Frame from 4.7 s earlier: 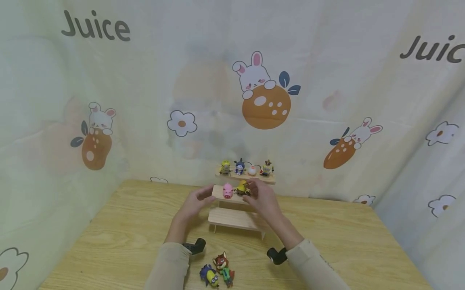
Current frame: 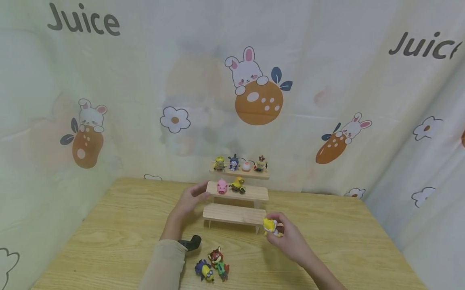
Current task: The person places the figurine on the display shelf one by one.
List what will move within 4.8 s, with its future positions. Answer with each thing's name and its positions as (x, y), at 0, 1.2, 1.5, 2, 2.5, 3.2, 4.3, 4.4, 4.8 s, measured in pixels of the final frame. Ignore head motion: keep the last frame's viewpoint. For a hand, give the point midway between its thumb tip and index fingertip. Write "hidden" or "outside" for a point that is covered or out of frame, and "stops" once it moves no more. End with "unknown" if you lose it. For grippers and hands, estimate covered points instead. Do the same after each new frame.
white and yellow long-eared figurine: (273, 227) (267, 209) (265, 192) (259, 185) stops
right hand: (272, 223) (269, 204) (269, 191) (265, 182) (258, 182) (258, 175) (228, 246) (225, 249) (220, 250)

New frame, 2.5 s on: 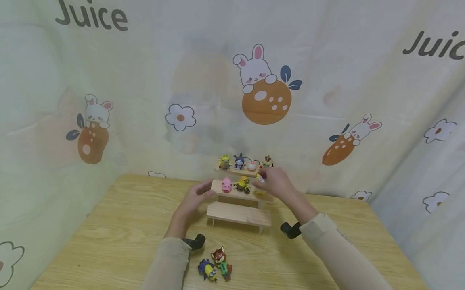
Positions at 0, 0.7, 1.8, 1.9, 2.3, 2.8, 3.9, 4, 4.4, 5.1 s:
fox figurine in a green shirt: (222, 263) (222, 263) (222, 263) (222, 263) (221, 257) (219, 256) (220, 262) (220, 261) (223, 239) (223, 202)
right hand: (263, 182) (264, 175) (232, 246) (229, 249) (224, 250) (224, 252) (228, 259) (228, 258) (230, 233) (232, 198)

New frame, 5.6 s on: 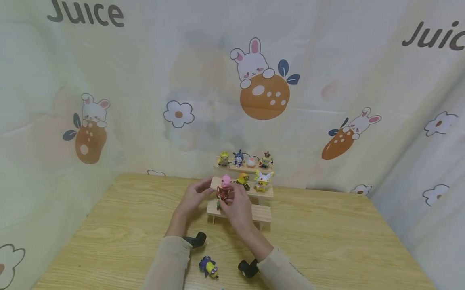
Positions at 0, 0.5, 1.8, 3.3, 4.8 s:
right hand: (231, 192) (231, 192) (228, 191) (247, 176) (245, 178)

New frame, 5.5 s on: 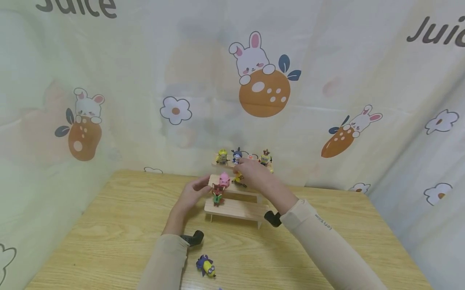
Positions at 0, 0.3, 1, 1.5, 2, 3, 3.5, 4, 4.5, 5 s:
yellow and blue minion figurine: (206, 266) (206, 266) (206, 266) (206, 266) (206, 266) (211, 256) (221, 239) (232, 225) (240, 212) (243, 202)
right hand: (244, 178) (244, 178) (241, 172) (233, 208) (210, 248) (215, 253) (225, 237) (235, 223) (246, 207) (251, 195)

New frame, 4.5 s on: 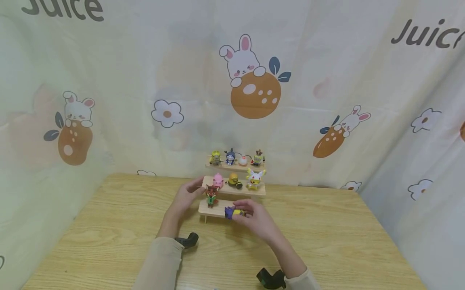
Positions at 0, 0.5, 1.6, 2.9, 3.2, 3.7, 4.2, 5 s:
yellow and blue minion figurine: (234, 213) (237, 202) (227, 202) stops
right hand: (240, 208) (244, 196) (232, 198) (233, 200) (233, 197) (236, 206) (220, 253) outside

